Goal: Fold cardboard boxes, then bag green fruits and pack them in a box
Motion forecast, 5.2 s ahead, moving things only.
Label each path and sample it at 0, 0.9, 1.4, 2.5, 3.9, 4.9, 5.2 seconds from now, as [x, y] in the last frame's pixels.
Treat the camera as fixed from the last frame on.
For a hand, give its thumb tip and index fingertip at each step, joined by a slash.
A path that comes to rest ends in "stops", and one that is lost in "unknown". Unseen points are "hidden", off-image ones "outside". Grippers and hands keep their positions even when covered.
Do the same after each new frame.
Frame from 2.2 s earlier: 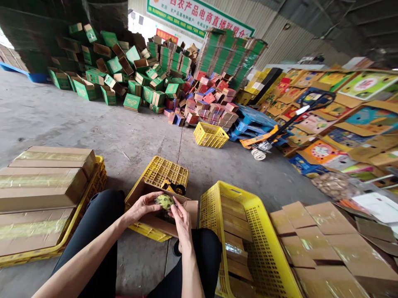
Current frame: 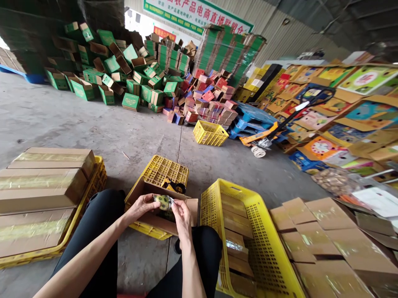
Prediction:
left hand: [160, 203]/[163, 197] [159, 201]/[163, 197] [160, 209]/[162, 198] [158, 200]/[159, 187] [159, 206]/[161, 195] [160, 208]/[164, 196] [158, 197]/[160, 203]

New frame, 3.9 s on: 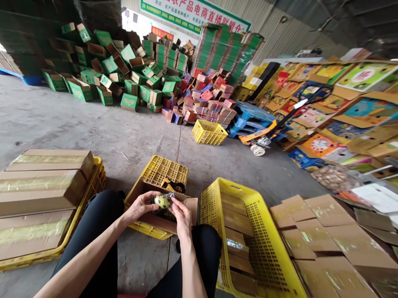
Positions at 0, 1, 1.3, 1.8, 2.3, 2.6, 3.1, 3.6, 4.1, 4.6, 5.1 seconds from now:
green fruit in clear plastic bag: [162, 201] [163, 204] [160, 205] [161, 204] [163, 204] [163, 203] [149, 200] [147, 203] hidden hidden hidden
green fruit in clear plastic bag: hidden hidden hidden hidden hidden hidden [172, 207] [169, 207] [168, 202] [162, 203] [163, 203]
left hand: [159, 206]/[160, 194] [160, 208]/[163, 196] [158, 197]/[160, 202] [158, 193]/[162, 204] [158, 199]/[160, 189] [160, 207]/[162, 190] [147, 202]/[152, 195] [143, 207]/[151, 201] [158, 202]/[160, 195] [160, 209]/[162, 199] [156, 198]/[157, 186]
right hand: [173, 202]/[171, 197] [174, 201]/[173, 207] [168, 204]/[169, 203] [171, 200]/[172, 203] [173, 201]/[174, 204] [173, 201]/[174, 204] [170, 211]/[170, 208] [173, 204]/[174, 209] [177, 201]/[177, 203] [171, 201]/[172, 198] [173, 201]/[175, 205]

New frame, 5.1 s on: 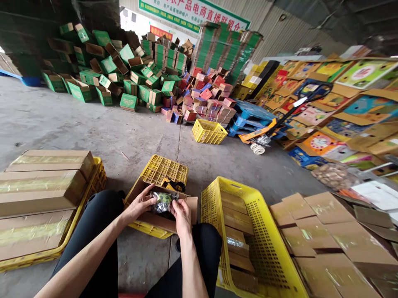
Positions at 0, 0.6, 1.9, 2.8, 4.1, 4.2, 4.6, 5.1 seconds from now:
yellow-green spotted fruit in clear plastic bag: hidden hidden [171, 207] [166, 207] [165, 207] [165, 207] [164, 206] [163, 204]
left hand: [156, 197]/[157, 185] [157, 204]/[160, 195] [153, 198]/[154, 197] [156, 208]/[158, 194] [158, 199]/[163, 196] [157, 197]/[163, 196] [156, 195]/[162, 195] [159, 209]/[160, 197]
right hand: [173, 200]/[175, 204] [172, 201]/[174, 194] [175, 208]/[174, 203] [173, 208]/[170, 207] [176, 201]/[173, 203] [177, 200]/[174, 203] [177, 200]/[174, 202] [173, 202]/[174, 194]

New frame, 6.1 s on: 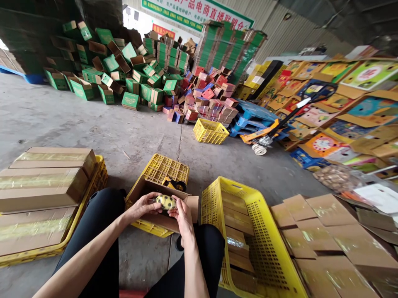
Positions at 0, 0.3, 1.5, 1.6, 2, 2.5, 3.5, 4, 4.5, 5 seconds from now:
yellow-green spotted fruit in clear plastic bag: [166, 202] [167, 204] [156, 198] [154, 199] [150, 202] hidden hidden hidden hidden hidden
green fruit in clear plastic bag: hidden hidden [174, 206] [174, 206] [174, 206] [171, 199] [165, 204] [166, 204] [163, 199] [164, 200]
left hand: [160, 204]/[163, 196] [160, 199]/[162, 204] [157, 200]/[155, 194] [156, 202]/[154, 195] [148, 204]/[151, 198] [156, 201]/[158, 193] [159, 197]/[160, 204] [159, 196]/[160, 203] [157, 194]/[160, 197] [157, 195]/[161, 190]
right hand: [177, 197]/[171, 196] [177, 197]/[173, 200] [181, 200]/[178, 201] [177, 204]/[175, 205] [173, 218]/[169, 217] [176, 206]/[171, 208] [175, 200]/[174, 199] [178, 198]/[177, 198] [173, 202]/[175, 192] [175, 201]/[179, 191]

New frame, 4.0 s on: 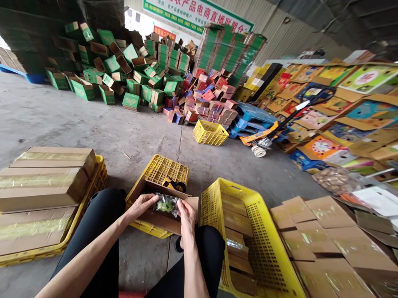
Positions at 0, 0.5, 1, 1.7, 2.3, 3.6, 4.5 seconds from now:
green fruit in clear plastic bag: [166, 204] [164, 200] [164, 201] [164, 200] [165, 201] [155, 202] [155, 204]
left hand: [160, 197]/[161, 203] [158, 195]/[160, 198] [157, 196]/[161, 191] [160, 207]/[163, 194] [161, 203]/[163, 196] [155, 198]/[154, 200] [155, 200]/[154, 200]

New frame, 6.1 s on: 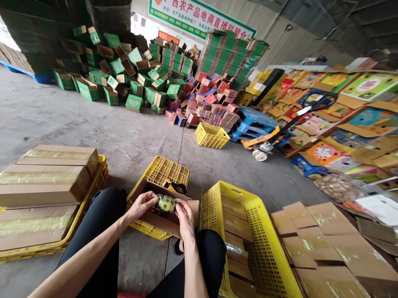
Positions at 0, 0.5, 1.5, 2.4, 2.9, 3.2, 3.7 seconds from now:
left hand: [159, 197]/[156, 201] [161, 199]/[163, 197] [159, 197]/[162, 198] [160, 204]/[160, 187] [161, 207]/[165, 195] stops
right hand: [177, 203]/[178, 200] [176, 203]/[175, 204] [171, 205]/[169, 205] [171, 206]/[173, 195] [168, 209]/[170, 200] [168, 207]/[171, 195] [167, 208]/[171, 197]

